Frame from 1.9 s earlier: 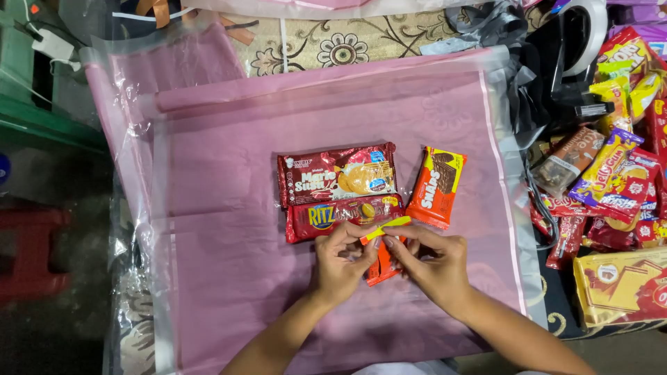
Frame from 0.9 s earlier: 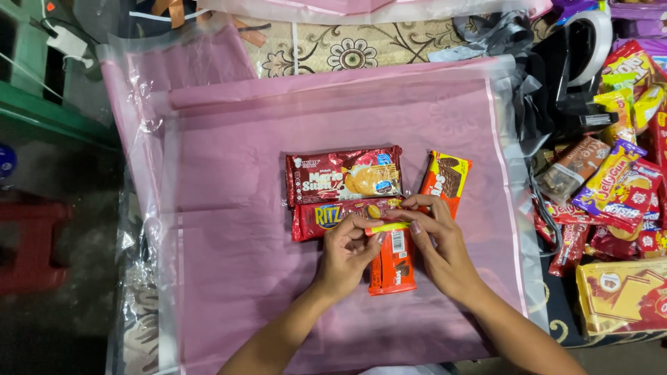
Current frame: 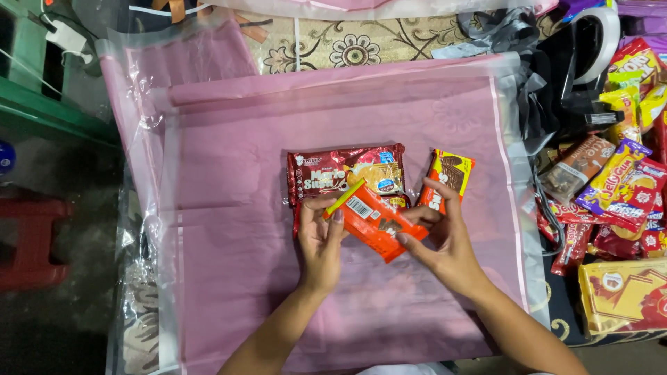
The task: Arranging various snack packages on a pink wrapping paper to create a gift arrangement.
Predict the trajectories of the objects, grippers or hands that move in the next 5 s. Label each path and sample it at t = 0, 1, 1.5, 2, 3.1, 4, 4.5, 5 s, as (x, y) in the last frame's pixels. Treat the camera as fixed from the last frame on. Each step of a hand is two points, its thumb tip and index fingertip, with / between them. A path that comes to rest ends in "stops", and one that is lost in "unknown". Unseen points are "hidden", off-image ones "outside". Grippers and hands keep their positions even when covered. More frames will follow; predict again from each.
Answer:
orange and yellow Snaps packet: (376, 221) (390, 248) (390, 254) (389, 253) (393, 259) (397, 252) stops
left hand: (337, 215)/(335, 207) (379, 234)/(376, 215) (384, 237)/(382, 221) (381, 230)/(385, 218) (383, 231)/(390, 219) (382, 232)/(391, 227) (382, 232)/(384, 221) (382, 229)/(381, 225)
right hand: (401, 236)/(426, 178) (389, 244)/(395, 196) (393, 245)/(389, 212) (397, 234)/(386, 216) (403, 232)/(398, 222) (401, 230)/(401, 230) (395, 235)/(395, 232) (398, 223)/(400, 215)

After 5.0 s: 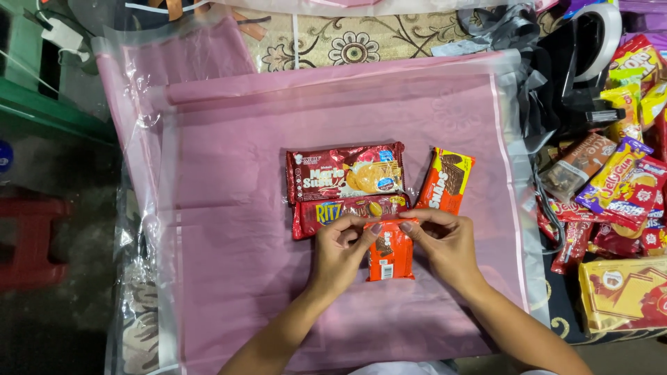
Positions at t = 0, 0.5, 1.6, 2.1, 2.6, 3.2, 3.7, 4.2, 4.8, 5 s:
short piece of clear tape: hidden hidden hidden hidden hidden (607, 121) (514, 170) (402, 229) (390, 242) (387, 242)
right hand: (397, 221)/(398, 213) (396, 221)/(397, 215) (637, 104)/(623, 99) (603, 94)/(603, 104) (604, 122)/(606, 120) (608, 124)/(604, 127) (573, 131)/(553, 130) (410, 235)/(408, 227) (393, 247)/(399, 228) (392, 246)/(393, 238)

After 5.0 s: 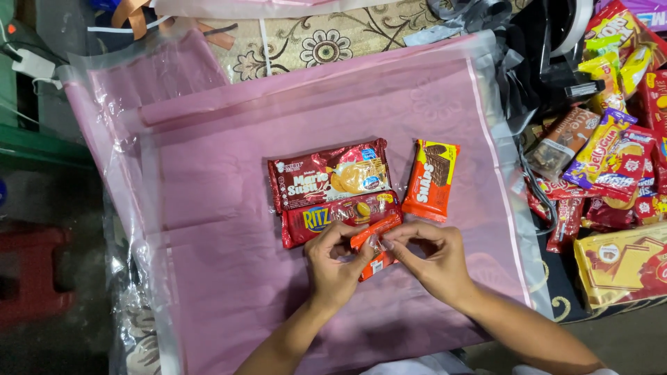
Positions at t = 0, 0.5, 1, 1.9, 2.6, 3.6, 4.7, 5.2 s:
orange and yellow Snaps packet: (377, 246) (378, 243) (380, 243) (370, 255) (363, 241) (362, 204) (373, 179) (372, 179)
left hand: (372, 239)/(364, 232) (375, 237)/(367, 230) (377, 239)/(368, 231) (369, 235)/(362, 230) (348, 230)/(350, 220) (354, 225)/(351, 190) (368, 227)/(376, 207) (370, 228)/(374, 208)
right hand: (382, 245)/(382, 238) (383, 244)/(381, 235) (382, 242)/(381, 236) (384, 240)/(369, 221) (372, 260)/(383, 193) (368, 245)/(371, 209) (389, 208)/(392, 179) (415, 190)/(438, 149)

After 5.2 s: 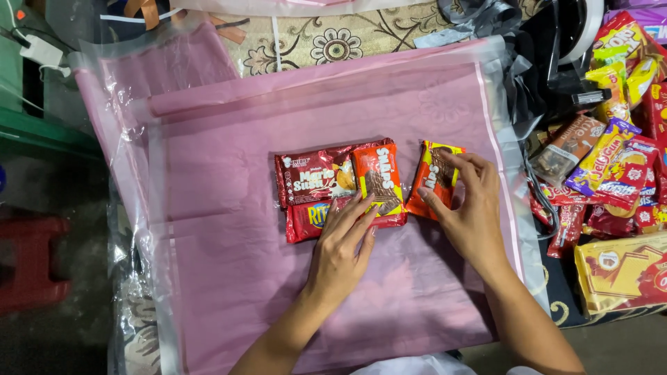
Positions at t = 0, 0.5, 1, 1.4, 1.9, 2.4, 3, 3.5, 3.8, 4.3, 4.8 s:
orange and yellow Snaps packet: (435, 180) (437, 177) (400, 170) (383, 177) stops
left hand: (374, 228)/(379, 209) (374, 228)/(379, 207) (367, 228)/(374, 210) (365, 227)/(365, 199) (364, 226)/(364, 196) (370, 225)/(359, 191) (373, 226)/(363, 191) (373, 227)/(362, 190) (376, 230)/(362, 189) (375, 228)/(363, 191) (377, 231)/(375, 196)
right hand: (420, 192)/(444, 153) (424, 213)/(436, 157) (402, 211)/(405, 181) (383, 217)/(383, 187) (376, 225)/(378, 189) (399, 203)/(399, 167) (395, 206)/(401, 171) (394, 207)/(400, 173) (395, 207)/(402, 175) (398, 204)/(403, 171) (397, 207)/(403, 167)

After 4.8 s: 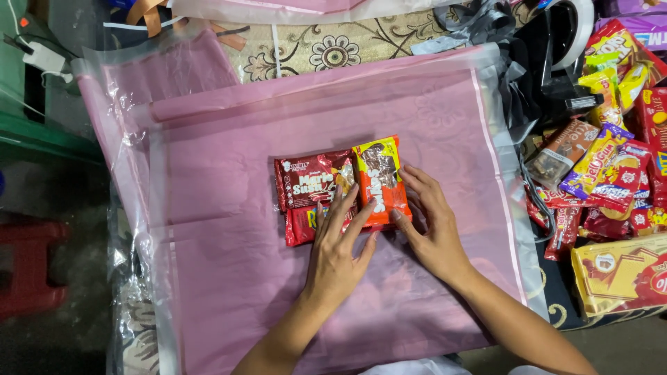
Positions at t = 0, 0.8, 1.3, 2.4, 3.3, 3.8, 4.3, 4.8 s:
long strip of clear tape: hidden hidden hidden hidden (582, 96) (592, 108) (611, 161) (610, 166)
left hand: (375, 235)/(373, 200) (385, 241)/(389, 215) (366, 228)/(364, 207) (245, 204)/(239, 180) (551, 126)/(561, 125) (572, 108)/(581, 116) (591, 90)/(584, 127) (592, 116)/(574, 136)
right hand: (394, 210)/(400, 171) (392, 214)/(387, 177) (393, 213)/(388, 189) (443, 182)/(441, 162) (607, 77)/(584, 86) (619, 95)/(604, 128) outside outside/(628, 266)

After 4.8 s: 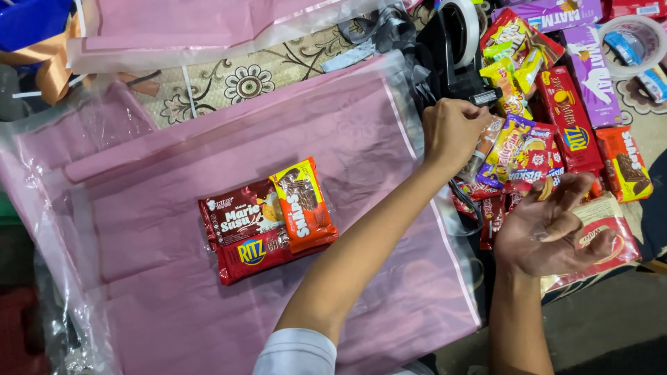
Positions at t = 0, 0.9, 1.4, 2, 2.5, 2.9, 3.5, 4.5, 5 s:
long strip of clear tape: (513, 154) (347, 175) (316, 199) (297, 202) (298, 201) (293, 200) (285, 194) (296, 194) (303, 199)
left hand: (491, 108)/(481, 129) (332, 97)/(331, 94) (299, 127)/(297, 112) (272, 117)/(258, 96) (275, 135)/(273, 139) (274, 159)/(276, 138) (263, 145)/(265, 124) (277, 115)/(262, 79) (286, 131)/(286, 106)
right hand: (606, 234)/(543, 249) (366, 254)/(363, 262) (334, 271)/(361, 208) (328, 278)/(341, 280) (321, 260)/(328, 257) (300, 247)/(299, 238) (301, 243)/(295, 223) (325, 274)/(317, 268) (321, 271)/(316, 268)

